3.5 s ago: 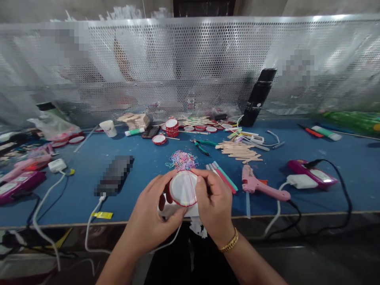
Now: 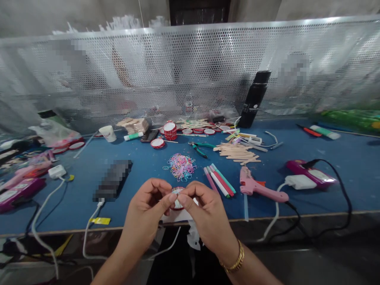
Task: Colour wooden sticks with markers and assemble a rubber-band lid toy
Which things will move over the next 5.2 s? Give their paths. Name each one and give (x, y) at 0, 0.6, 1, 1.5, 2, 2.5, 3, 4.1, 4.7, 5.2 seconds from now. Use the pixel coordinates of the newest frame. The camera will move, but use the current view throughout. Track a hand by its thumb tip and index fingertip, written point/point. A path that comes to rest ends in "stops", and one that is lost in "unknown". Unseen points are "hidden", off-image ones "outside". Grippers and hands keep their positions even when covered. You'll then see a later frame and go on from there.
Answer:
red-rimmed white lid strung with rubber bands: (177, 199) (177, 199) (180, 197) (188, 201) (188, 206) (189, 212) (189, 205) (191, 210) stops
small pale blue rubber band: (178, 194) (184, 208) (191, 200) (185, 202) (185, 206) (186, 213) (187, 206) (188, 210) stops
left hand: (176, 194)/(169, 193) (175, 195)/(174, 198) (181, 205)/(176, 188) (185, 203)/(190, 195) (181, 193)/(184, 197) (176, 194)/(175, 215) (179, 201)/(182, 202) (177, 200)/(178, 201) (182, 200)/(176, 197) (181, 198)/(179, 201)
right hand: (177, 195)/(178, 204) (183, 217)/(175, 199) (180, 223)/(189, 178) (172, 222)/(184, 181) (173, 225)/(181, 191) (173, 248)/(178, 195) (176, 216)/(180, 193) (177, 239)/(185, 193) (179, 240)/(185, 195) (182, 242)/(186, 195)

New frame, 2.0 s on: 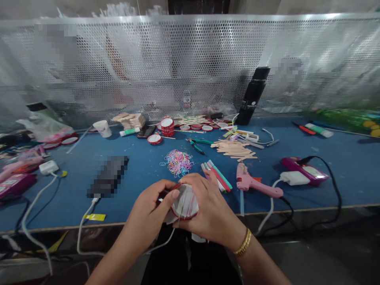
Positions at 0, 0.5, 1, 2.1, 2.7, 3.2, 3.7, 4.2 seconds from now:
red-rimmed white lid strung with rubber bands: (185, 202) (185, 209) (185, 201) (188, 207) (188, 209) (189, 208) (190, 201) (189, 201)
left hand: (178, 190)/(181, 193) (173, 191)/(172, 211) (175, 197)/(178, 199) (174, 196)/(175, 197) (179, 196)/(172, 193) (177, 195)/(176, 197) stops
right hand: (169, 221)/(178, 187) (169, 244)/(175, 191) (172, 212)/(177, 189) (173, 235)/(181, 190) (175, 236)/(181, 192) (178, 238)/(183, 191) (174, 221)/(182, 181) (187, 214)/(186, 176)

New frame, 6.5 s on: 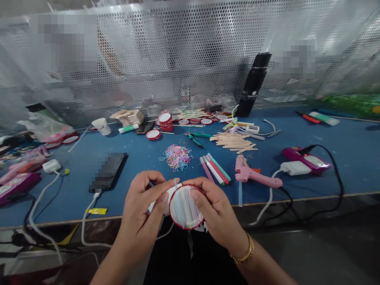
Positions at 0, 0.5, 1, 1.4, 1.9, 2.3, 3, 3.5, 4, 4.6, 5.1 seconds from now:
red-rimmed white lid strung with rubber bands: (187, 207) (186, 208) (193, 195) (193, 186) (192, 187) (190, 191) (177, 194) (174, 194) (175, 198) (147, 174) (164, 165)
left hand: (162, 192)/(179, 182) (163, 189)/(180, 181) (173, 205)/(186, 206) (176, 211)/(190, 207) (176, 212)/(189, 209) (171, 201)/(184, 197) (186, 211)/(171, 173) (184, 210)/(168, 177) (185, 214)/(171, 179) (160, 184)/(137, 162) (172, 167)/(156, 159)
right hand: (192, 191)/(183, 188) (191, 191)/(181, 189) (198, 180)/(190, 176) (203, 173)/(195, 170) (199, 175)/(192, 171) (197, 176)/(189, 174) (197, 179)/(183, 171) (189, 174)/(178, 174) (190, 172)/(182, 181) (193, 163)/(184, 168) (174, 160)/(170, 160)

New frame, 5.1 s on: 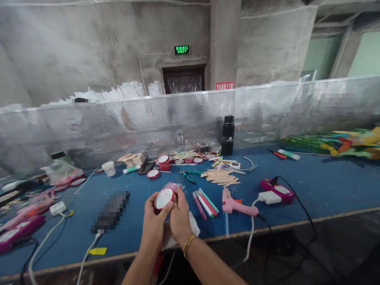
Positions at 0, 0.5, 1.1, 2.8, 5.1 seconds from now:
red-rimmed white lid strung with rubber bands: (164, 199) (167, 201) (169, 200) (172, 200) (168, 204)
left hand: (171, 199)/(158, 194) (177, 202)/(162, 191) (180, 209)/(162, 189) (181, 206)/(169, 189) (169, 204)/(165, 192)
right hand: (173, 194)/(169, 194) (178, 192)/(173, 189) (182, 186)/(175, 191) (180, 189)/(175, 190) (176, 189)/(171, 196)

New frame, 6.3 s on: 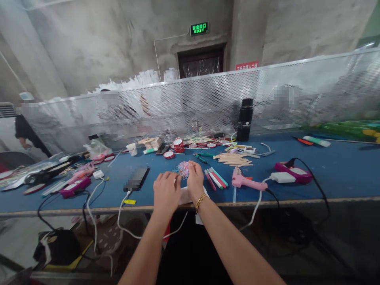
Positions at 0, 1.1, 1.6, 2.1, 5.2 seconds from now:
left hand: (178, 177)/(179, 180) (179, 188)/(184, 181) (182, 161)/(181, 159) unknown
right hand: (190, 164)/(188, 163) (186, 159)/(184, 162) (181, 162)/(182, 161) (182, 162)/(184, 162) (226, 156)/(227, 151)

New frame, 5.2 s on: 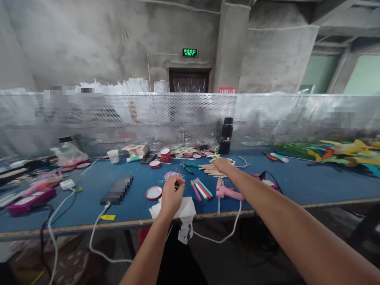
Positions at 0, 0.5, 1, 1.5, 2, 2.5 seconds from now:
wooden craft stick: hidden hidden hidden (201, 148) (171, 172) (167, 177)
left hand: (185, 180)/(183, 180) (182, 185)/(184, 185) (182, 186)/(185, 186) (180, 181)/(181, 179) (175, 172)/(175, 172) (169, 176)/(171, 177)

